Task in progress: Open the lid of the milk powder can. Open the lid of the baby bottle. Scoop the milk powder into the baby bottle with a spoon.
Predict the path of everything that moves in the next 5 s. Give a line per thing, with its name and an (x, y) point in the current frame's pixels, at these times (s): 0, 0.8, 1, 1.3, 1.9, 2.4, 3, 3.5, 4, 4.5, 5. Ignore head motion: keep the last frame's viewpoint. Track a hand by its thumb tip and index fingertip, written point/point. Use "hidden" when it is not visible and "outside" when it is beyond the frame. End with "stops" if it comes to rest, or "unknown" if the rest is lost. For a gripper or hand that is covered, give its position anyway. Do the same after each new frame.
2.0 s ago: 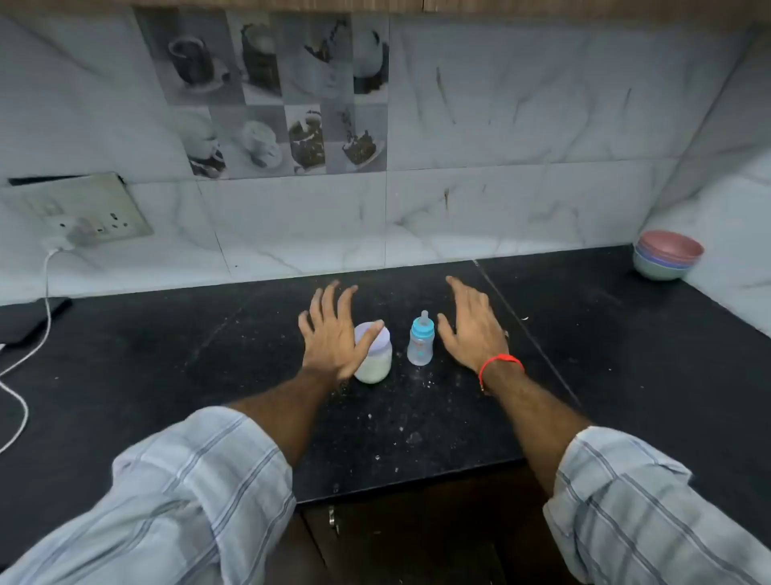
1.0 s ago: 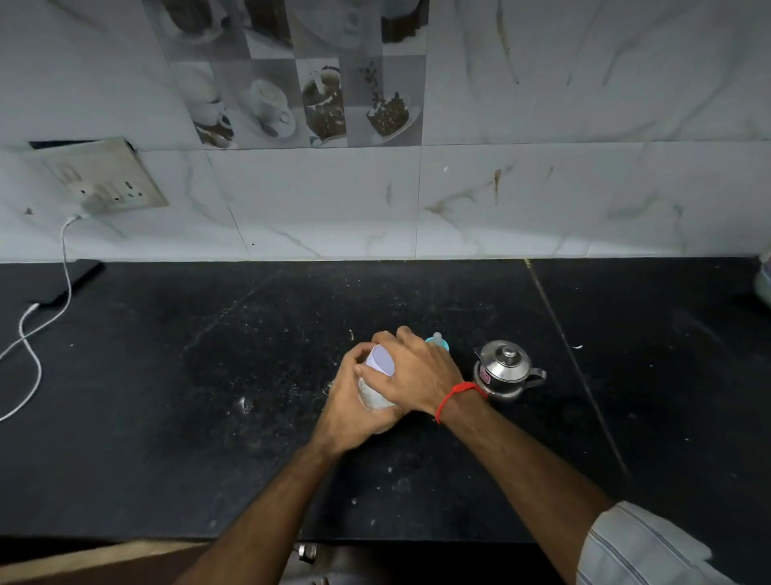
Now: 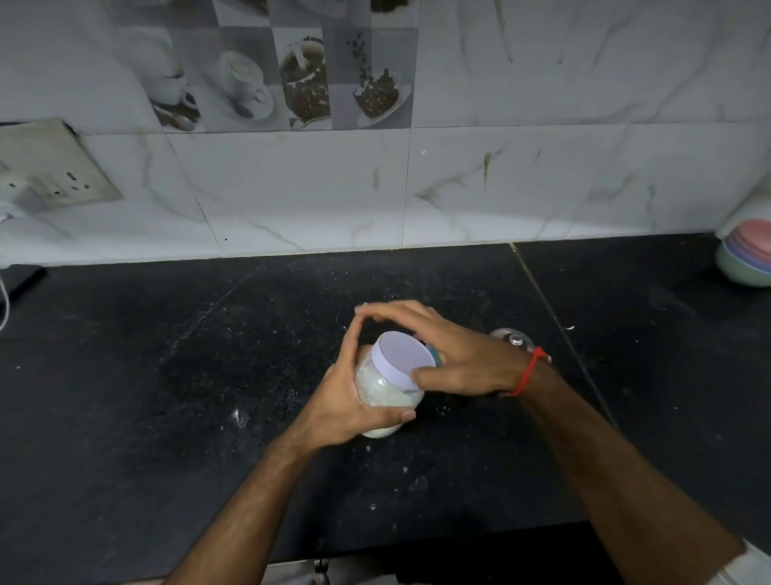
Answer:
glass milk powder jar: (383, 392) (334, 376) (340, 362) (351, 368) (348, 374) stops
round lavender jar lid: (404, 358) (412, 400) (409, 425) stops
clear baby bottle: (435, 366) (435, 366) (435, 366) (435, 366) (406, 399) (395, 410) (392, 417) (351, 399) (305, 392) (302, 400) (308, 397)
blue bottle cap with nipple: (443, 340) (443, 340) (443, 340) (443, 340) (420, 360) (409, 377) (412, 386) (448, 359) (455, 403) (450, 408) (446, 414)
left hand: (413, 412)/(365, 305) (367, 399)/(330, 349) (371, 386)/(338, 338) (378, 400)/(321, 340) (430, 411)/(408, 377) (416, 436)/(418, 395) (414, 446)/(407, 400) (380, 424)/(366, 393) (344, 397)/(308, 373) (337, 408)/(302, 383) (334, 406)/(307, 378)
right hand: (401, 378)/(361, 314) (401, 425)/(413, 375) (398, 451)/(412, 395) (431, 367)/(457, 338) (395, 371)/(418, 356) (429, 393)/(416, 326) (414, 407)/(412, 328) (446, 360)/(443, 343) (449, 418)/(455, 394) (413, 376)/(416, 358) (364, 351)/(359, 332)

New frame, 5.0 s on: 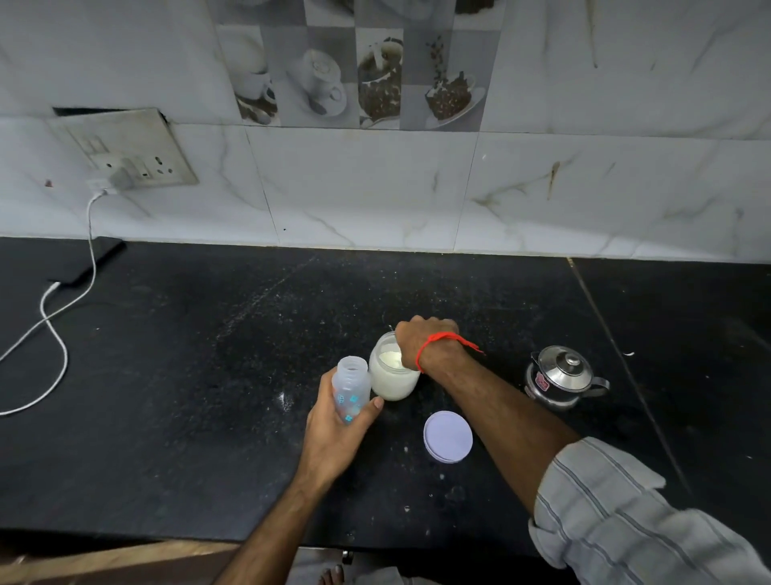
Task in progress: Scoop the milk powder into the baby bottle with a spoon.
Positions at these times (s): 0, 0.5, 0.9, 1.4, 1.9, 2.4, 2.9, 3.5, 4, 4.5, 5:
clear baby bottle: (351, 390) (367, 387) (367, 386) (357, 381) (352, 383) (371, 369) (382, 348) (385, 342) stops
small pale green scoop: hidden hidden hidden (409, 357) (409, 358) (407, 326) (409, 315) (412, 312) (413, 312) (408, 314) (408, 318)
left hand: (380, 403)/(356, 371) (392, 393)/(370, 363) (394, 394)/(368, 361) (386, 391)/(358, 357) (381, 389)/(355, 358) (398, 381)/(378, 348) (408, 355)/(386, 328) (408, 348)/(391, 322) (406, 349)/(392, 317) (403, 352)/(388, 313) (413, 357)/(392, 319)
right hand: (411, 351)/(407, 332) (403, 366)/(390, 356) (396, 349)/(411, 362) (418, 343)/(422, 353) (423, 342)/(425, 350) (428, 311)/(427, 321) (429, 305)/(431, 310) (435, 311)/(439, 311) (440, 321)/(436, 316) (437, 326)/(434, 319) (439, 331)/(436, 324)

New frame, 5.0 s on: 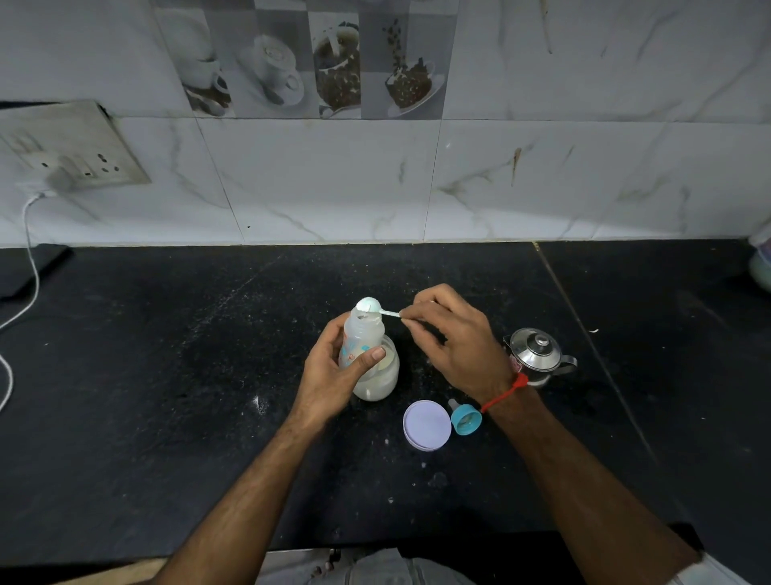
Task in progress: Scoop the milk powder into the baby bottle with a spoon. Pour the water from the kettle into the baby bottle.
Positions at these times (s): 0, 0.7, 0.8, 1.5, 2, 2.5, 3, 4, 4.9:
clear baby bottle: (361, 339) (325, 352) (321, 357) (365, 360) (471, 367) (477, 359) (466, 378) (473, 381) (476, 381)
small pale green scoop: (379, 311) (388, 322) (382, 333) (373, 344) (368, 351) stops
small steel-lidded kettle: (535, 355) (535, 355) (535, 355) (535, 355) (535, 355) (545, 362) (574, 345) (549, 344) (553, 340)
left hand: (387, 350)/(364, 313) (346, 361)/(321, 329) (343, 364)/(317, 332) (391, 373)/(361, 336) (492, 378)/(470, 337) (494, 373)/(472, 335) (488, 397)/(471, 358) (494, 398)/(480, 358) (498, 401)/(481, 357)
right hand: (412, 321)/(409, 315) (403, 330)/(407, 329) (395, 336)/(402, 338) (507, 318)/(506, 317) (560, 347)/(560, 364) (564, 353)/(569, 369) (591, 320)/(597, 335) (543, 326)/(551, 320) (544, 331)/(551, 325)

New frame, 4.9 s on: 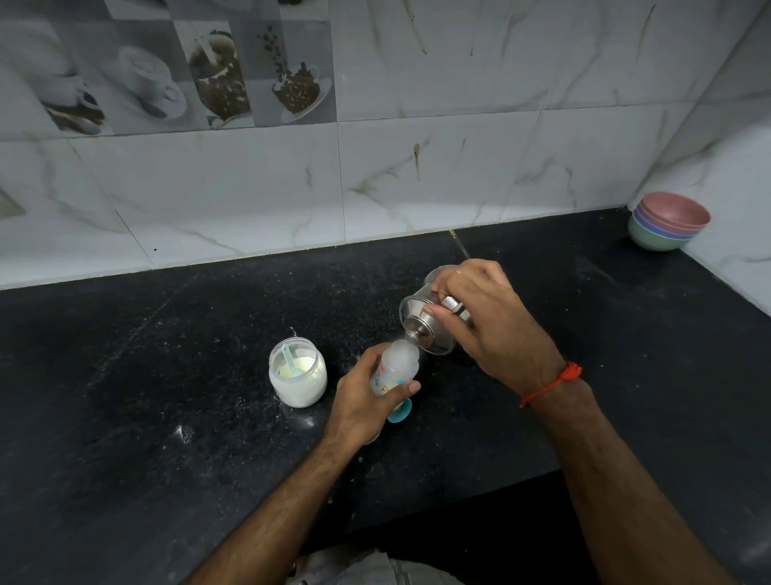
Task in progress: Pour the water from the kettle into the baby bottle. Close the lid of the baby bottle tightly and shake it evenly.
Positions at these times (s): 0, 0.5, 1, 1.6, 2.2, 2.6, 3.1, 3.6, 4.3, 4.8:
clear baby bottle: (394, 368) (394, 370) (394, 368) (395, 367) (396, 369) (395, 370) (394, 370) (374, 369) (351, 371) (347, 371)
blue bottle cap with nipple: (399, 410) (399, 410) (399, 410) (399, 410) (399, 410) (399, 410) (399, 410) (399, 410) (399, 410) (397, 377)
small steel-lidded kettle: (431, 316) (431, 316) (427, 310) (425, 307) (425, 308) (425, 311) (437, 323) (459, 355) stops
left hand: (416, 383)/(396, 344) (417, 382)/(397, 343) (417, 380)/(399, 343) (417, 381)/(402, 343) (418, 383)/(403, 343) (418, 384)/(402, 347) (417, 383)/(399, 345) (393, 384)/(371, 348) (371, 384)/(348, 348) (368, 385)/(344, 350)
right hand: (434, 310)/(441, 304) (434, 312)/(440, 306) (429, 310)/(433, 304) (429, 309)/(432, 300) (428, 312)/(432, 303) (428, 317)/(433, 308) (449, 302)/(459, 307) (484, 337)/(490, 349) (426, 343)/(423, 341) (383, 387)/(396, 370)

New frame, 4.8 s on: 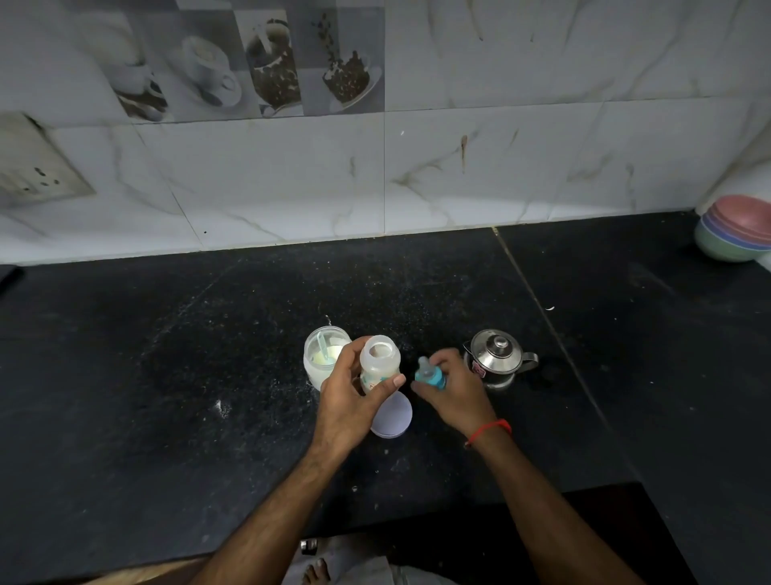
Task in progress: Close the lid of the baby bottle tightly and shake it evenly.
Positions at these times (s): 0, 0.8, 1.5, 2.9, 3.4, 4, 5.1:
clear baby bottle: (379, 364) (402, 378) (403, 366) (419, 384) (431, 407) (424, 387) (423, 380)
blue bottle cap with nipple: (429, 374) (423, 350) (421, 339) (447, 355) (472, 360) (445, 342) (448, 340)
left hand: (400, 379)/(378, 343) (429, 394)/(411, 339) (427, 379)/(403, 323) (433, 395)/(426, 332) (440, 406)/(440, 337) (440, 388)/(415, 320) (437, 382)/(416, 314)
right hand: (414, 382)/(428, 366) (411, 355)/(413, 340) (439, 346)/(431, 321) (439, 366)/(427, 331) (472, 350)/(435, 311) (433, 358)/(436, 314) (432, 355)/(452, 298)

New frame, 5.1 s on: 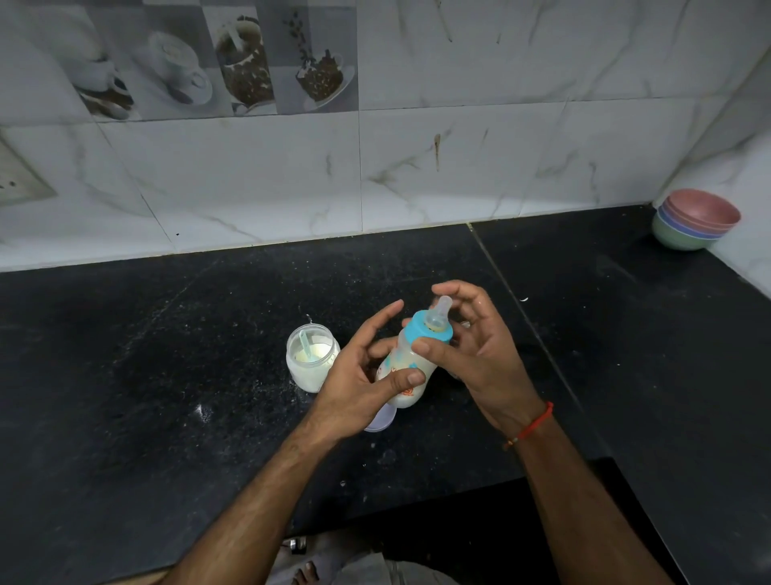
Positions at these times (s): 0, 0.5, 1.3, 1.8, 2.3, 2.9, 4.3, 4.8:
clear baby bottle: (407, 370) (407, 366) (421, 386) (409, 377) (405, 346) (519, 250) (515, 268) (459, 328)
blue bottle cap with nipple: (430, 326) (422, 319) (441, 339) (438, 337) (444, 311) (606, 257) (598, 256) (477, 294)
left hand: (421, 371)/(397, 307) (414, 365)/(397, 305) (429, 373)/(405, 305) (423, 370)/(395, 289) (425, 354)/(366, 263) (367, 306)/(348, 258) (380, 302)/(370, 261) (390, 301)/(381, 261)
right hand: (415, 344)/(432, 289) (456, 314)/(442, 280) (437, 338)/(402, 319) (426, 340)/(402, 314) (413, 327)/(425, 293) (535, 252)/(583, 224) (511, 262)/(582, 225) (445, 298)/(475, 273)

